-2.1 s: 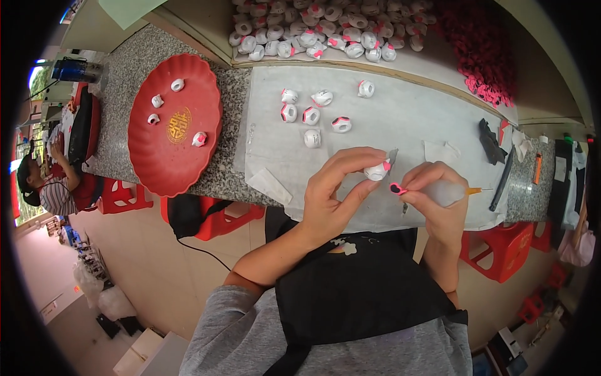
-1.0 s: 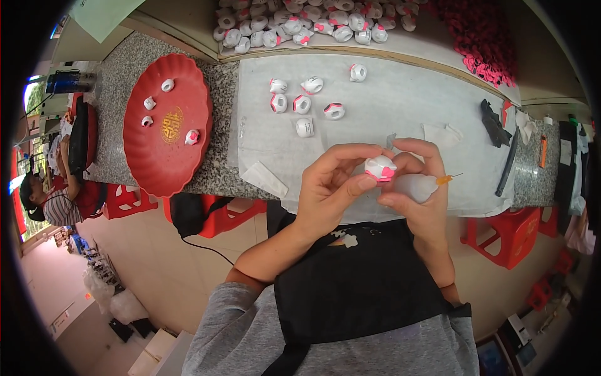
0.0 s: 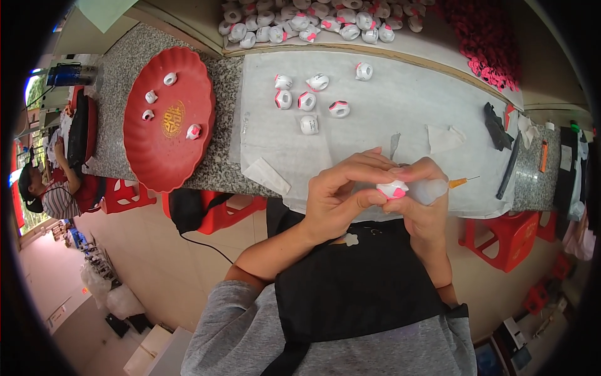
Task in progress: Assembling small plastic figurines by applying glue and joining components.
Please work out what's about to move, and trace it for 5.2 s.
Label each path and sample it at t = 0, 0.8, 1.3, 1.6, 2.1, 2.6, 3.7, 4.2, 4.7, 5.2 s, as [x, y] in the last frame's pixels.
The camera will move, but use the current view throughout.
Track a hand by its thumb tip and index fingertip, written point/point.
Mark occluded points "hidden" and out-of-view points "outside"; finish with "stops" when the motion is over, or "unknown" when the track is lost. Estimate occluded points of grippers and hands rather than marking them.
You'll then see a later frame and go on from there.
translucent glue bottle with orange nozzle: [430, 191] [426, 191] [457, 160] [470, 195] [474, 191] [434, 189] [433, 194] [430, 194] [425, 186] [464, 149]
white and pink plastic figurine: [393, 189] [389, 181] [382, 160] [386, 157] [378, 156] [394, 174] [393, 183] [391, 182] [387, 173] [387, 163]
crumpled white tissue: [446, 138] [446, 138] [441, 137] [429, 166] [434, 167] [454, 131] [454, 131] [454, 131] [454, 131] [451, 124]
left hand: [385, 203]/[385, 180] [381, 196]/[379, 170] [373, 169]/[375, 148] [375, 166]/[376, 147] [367, 163]/[368, 145] [384, 188]/[385, 160] [383, 199]/[387, 174] [381, 196]/[384, 173] [377, 184]/[381, 162] [380, 177]/[378, 152]
right hand: [388, 206]/[398, 177] [387, 200]/[392, 165] [450, 150]/[455, 146] [431, 169]/[440, 163] [442, 167]/[450, 163] [394, 186]/[397, 157] [395, 195]/[398, 167] [395, 194]/[398, 167] [389, 185]/[392, 161] [456, 144]/[460, 133]

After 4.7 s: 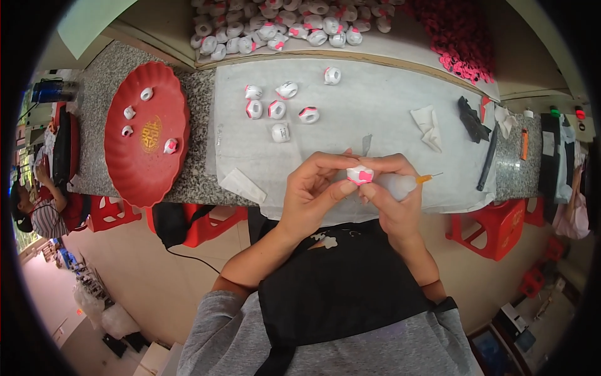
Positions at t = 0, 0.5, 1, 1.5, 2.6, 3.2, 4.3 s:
translucent glue bottle with orange nozzle: [400, 185] [442, 145] [390, 211] [461, 172] [412, 176] [419, 171] [420, 219]
white and pink plastic figurine: [360, 175] [359, 164] [356, 164] [348, 157] hidden hidden [308, 130]
white and pink plastic figurine: [332, 76] [332, 76] [332, 76] [332, 76] [332, 76] [351, 124] [347, 164]
small pink and black plastic part: hidden [366, 172] [361, 169] [356, 164] hidden hidden hidden
crumpled white tissue: [427, 127] [426, 122] [363, 154] [432, 123] stops
left hand: [352, 186]/[354, 164] [354, 178]/[351, 155] [351, 181]/[347, 154] [344, 171]/[340, 147] [314, 137]/[319, 119] [348, 131]/[355, 111] [350, 181]/[348, 143]
right hand: [364, 186]/[365, 162] [432, 141]/[437, 130] [372, 176]/[376, 169] [438, 156]/[450, 148] [385, 169]/[394, 137] [411, 182]/[421, 150] [394, 244]/[441, 208]

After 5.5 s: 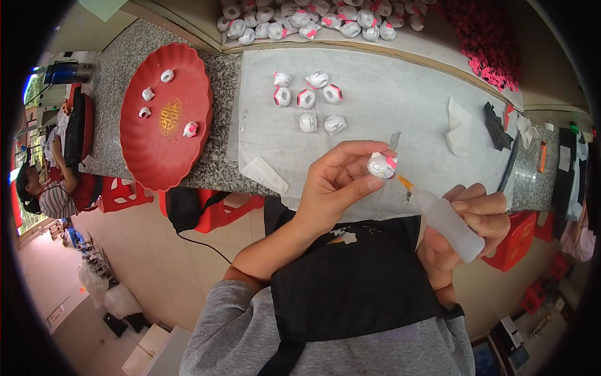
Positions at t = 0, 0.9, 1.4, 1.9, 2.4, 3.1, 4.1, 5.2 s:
translucent glue bottle with orange nozzle: [447, 223] [441, 224] [443, 224] [445, 218] [500, 113] [471, 25] [438, 117] [434, 172]
white and pink plastic figurine: [381, 165] [384, 169] [384, 169] [381, 163] [360, 143] [361, 143] [362, 148] [381, 161]
left hand: [380, 183]/[382, 146] [381, 188]/[388, 155] [381, 187]/[389, 156] [381, 182]/[387, 150] [359, 163]/[353, 128] [362, 161]/[356, 130] [364, 166]/[358, 137] [369, 175]/[379, 153]
right hand: [423, 242]/[468, 220] [420, 241]/[464, 218] [417, 242]/[463, 220] [425, 233]/[465, 215] [488, 117]/[498, 91] [466, 23]/[456, 7] [438, 121]/[435, 100] [394, 177]/[402, 169]

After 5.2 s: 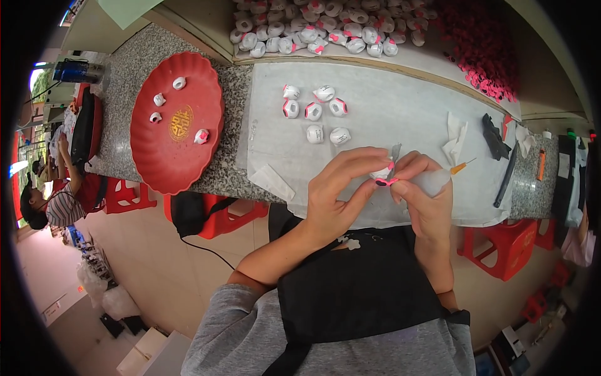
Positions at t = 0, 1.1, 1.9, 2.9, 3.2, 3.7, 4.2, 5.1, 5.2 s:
translucent glue bottle with orange nozzle: [432, 181] [422, 192] [424, 195] [426, 195] [423, 193] [424, 190] [422, 180] [424, 174] [429, 174]
white and pink plastic figurine: [382, 171] [386, 185] [384, 191] [386, 185] [385, 184] [386, 181] [381, 173] [291, 130] [280, 100]
left hand: [371, 184]/[381, 164] [378, 200]/[385, 174] [380, 205]/[383, 185] [378, 197]/[385, 174] [378, 196]/[383, 173] [379, 195]/[382, 169] [372, 174]/[376, 169] [295, 138]/[291, 123] [300, 140]/[287, 116]
right hand: [395, 186]/[402, 178] [384, 198]/[387, 169] [385, 204]/[391, 177] [389, 198]/[391, 171] [387, 196]/[392, 169] [390, 192]/[392, 168] [393, 178]/[390, 170] [395, 170]/[392, 142] [401, 171]/[399, 144]

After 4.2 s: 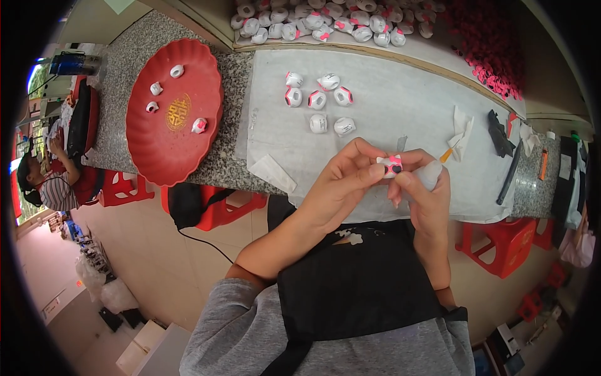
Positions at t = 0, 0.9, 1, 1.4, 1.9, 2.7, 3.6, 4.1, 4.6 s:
translucent glue bottle with orange nozzle: [428, 175] [430, 168] [435, 169] [441, 173] [459, 179] [450, 184] [472, 172] [462, 219] [460, 224]
white and pink plastic figurine: [389, 166] [293, 119] [283, 91] stops
white and pink plastic figurine: hidden hidden hidden hidden hidden hidden [383, 144] [384, 161] [389, 164]
left hand: [378, 167]/[382, 161] [297, 128]/[293, 112] [302, 130]/[289, 105] [345, 115]/[341, 84] [468, 18]/[468, 6] [445, 12]/[455, 8] [377, 155]/[374, 135] [380, 180]/[380, 143] [386, 182]/[385, 145]
right hand: [399, 171]/[395, 163] [402, 164]/[398, 134] [408, 164]/[405, 137] [417, 169]/[416, 148] [438, 172]/[436, 155] [428, 179]/[429, 161] [469, 186]/[478, 159] [451, 239]/[479, 204] [430, 245]/[479, 213]

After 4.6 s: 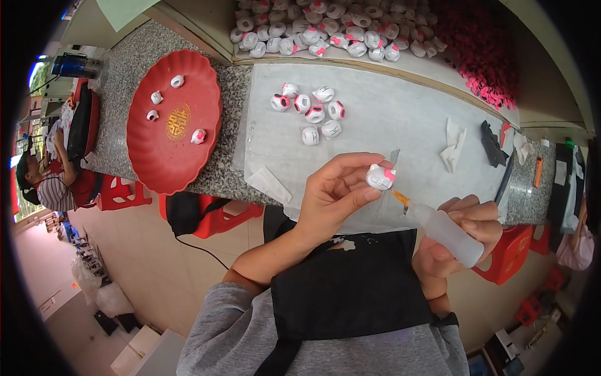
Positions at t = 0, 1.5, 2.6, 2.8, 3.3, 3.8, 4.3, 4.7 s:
translucent glue bottle with orange nozzle: [447, 234] [438, 235] [474, 86] [462, 76] [481, 94] [427, 163] [439, 177] [428, 185]
white and pink plastic figurine: [380, 177] [383, 180] [361, 151] [363, 151] [364, 144] [375, 161] [365, 157] [372, 174]
small pink and black plastic part: hidden hidden hidden hidden hidden [392, 163] [390, 176] [377, 186]
left hand: [377, 195]/[376, 159] [381, 195]/[385, 165] [361, 169]/[360, 139] [362, 165]/[360, 135] [363, 161]/[363, 129] [370, 178]/[376, 146] [364, 177]/[364, 146] [365, 187]/[370, 164]
right hand: [418, 254]/[467, 223] [413, 253]/[455, 228] [461, 88]/[473, 81] [453, 79]/[462, 69] [462, 90]/[465, 86] [397, 162]/[405, 158] [403, 176]/[412, 171] [390, 188]/[397, 181]

